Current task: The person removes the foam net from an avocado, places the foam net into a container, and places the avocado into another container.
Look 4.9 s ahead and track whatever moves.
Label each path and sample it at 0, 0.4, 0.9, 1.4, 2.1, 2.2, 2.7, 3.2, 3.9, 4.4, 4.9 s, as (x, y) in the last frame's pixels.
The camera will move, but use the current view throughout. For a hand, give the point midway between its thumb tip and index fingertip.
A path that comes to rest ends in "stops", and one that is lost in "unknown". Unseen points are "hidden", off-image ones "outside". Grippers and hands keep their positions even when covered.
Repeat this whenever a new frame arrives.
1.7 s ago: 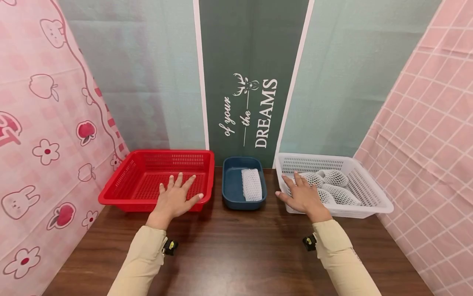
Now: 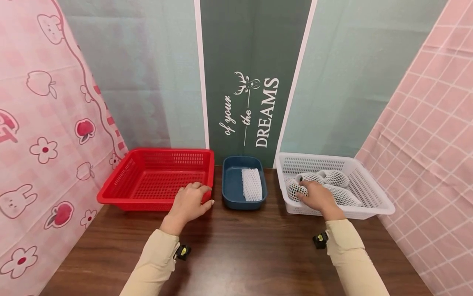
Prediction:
dark green avocado: (297, 190) (297, 190) (297, 190) (297, 190) (294, 189) (294, 189) (293, 189) (294, 182) (295, 175) (296, 176) (292, 179)
white foam net: (297, 190) (297, 190) (297, 190) (297, 190) (294, 189) (294, 188) (292, 188) (294, 181) (295, 175) (294, 175) (291, 178)
left hand: (214, 198) (221, 201) (231, 204) (238, 209) (243, 217) (243, 219) (241, 221) (241, 215) (240, 212) (236, 214) (230, 216)
right hand: (305, 189) (311, 190) (311, 189) (306, 188) (300, 189) (300, 190) (300, 191) (300, 184) (301, 177) (301, 177) (297, 180)

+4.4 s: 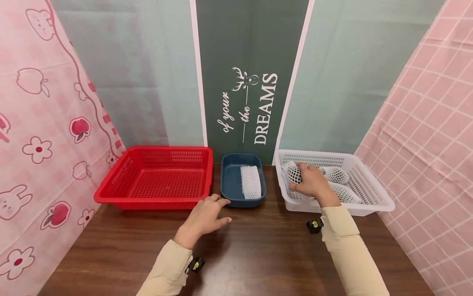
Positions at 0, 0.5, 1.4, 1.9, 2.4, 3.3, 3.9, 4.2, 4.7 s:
dark green avocado: (295, 173) (291, 176) (277, 184) (269, 190) (257, 200) (242, 215) (239, 220) stops
white foam net: (293, 173) (290, 175) (275, 183) (267, 189) (256, 199) (241, 215) (238, 220) stops
left hand: (234, 213) (229, 214) (222, 219) (216, 221) (208, 225) (198, 231) (194, 234) (194, 234) (194, 227)
right hand: (300, 174) (297, 177) (282, 185) (275, 190) (265, 201) (249, 217) (244, 223) stops

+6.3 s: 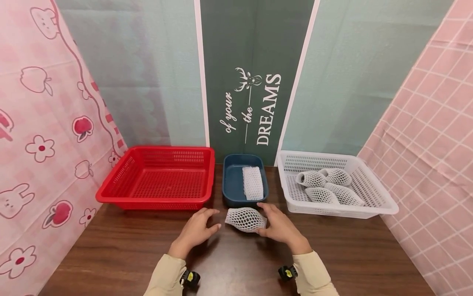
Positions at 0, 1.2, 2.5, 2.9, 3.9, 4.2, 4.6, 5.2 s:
dark green avocado: (246, 220) (248, 221) (246, 223) (246, 224) (242, 223) (238, 224) (235, 223) (232, 225)
left hand: (223, 222) (234, 225) (236, 230) (235, 228) (234, 229) (233, 226) (235, 226) (232, 228)
right hand: (262, 220) (265, 222) (265, 223) (266, 224) (267, 224) (267, 225) (269, 225) (271, 226)

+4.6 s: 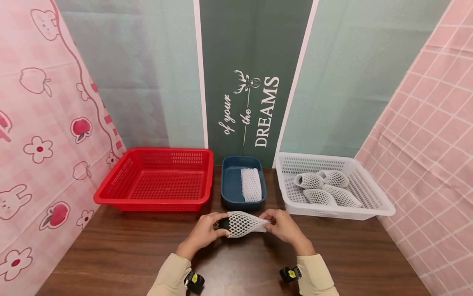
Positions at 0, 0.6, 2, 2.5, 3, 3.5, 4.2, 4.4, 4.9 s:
dark green avocado: (234, 224) (230, 226) (233, 228) (228, 226) (220, 224) (215, 223) (203, 224) (200, 226) (192, 229)
white foam net: (245, 224) (247, 226) (244, 228) (247, 226) (254, 225) (258, 225) (252, 208) (247, 202) (240, 187)
left hand: (233, 227) (230, 230) (238, 232) (235, 229) (225, 228) (220, 227) (207, 228) (203, 228) (195, 233)
right hand: (267, 226) (269, 228) (255, 229) (261, 228) (268, 225) (272, 225) (264, 208) (259, 200) (252, 186)

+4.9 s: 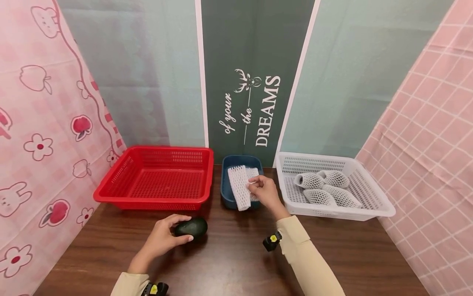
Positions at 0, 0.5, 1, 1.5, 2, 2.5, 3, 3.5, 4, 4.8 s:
dark green avocado: (191, 228) (184, 228) (185, 228) (188, 224) (191, 226) (187, 210) (186, 194) (188, 187) (146, 174) (146, 174)
left hand: (194, 232) (187, 231) (188, 231) (190, 227) (193, 227) (188, 212) (187, 195) (188, 187) (189, 189) (214, 207)
right hand: (252, 185) (246, 188) (247, 193) (250, 206) (252, 216) (245, 213) (233, 210) (225, 211) (229, 212) (251, 208)

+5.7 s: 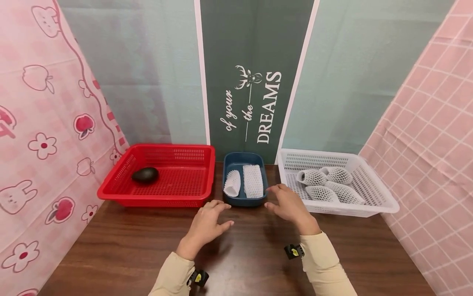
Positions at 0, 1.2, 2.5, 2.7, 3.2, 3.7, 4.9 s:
avocado in white foam net: (321, 193) hidden (317, 192) (317, 191) (317, 189) (317, 182) (303, 181)
left hand: (235, 218) (254, 221) (265, 228) (265, 228) (260, 221) (258, 213) (239, 218)
right hand: (272, 199) (304, 188) (325, 194) (325, 194) (323, 189) (324, 182) (309, 182)

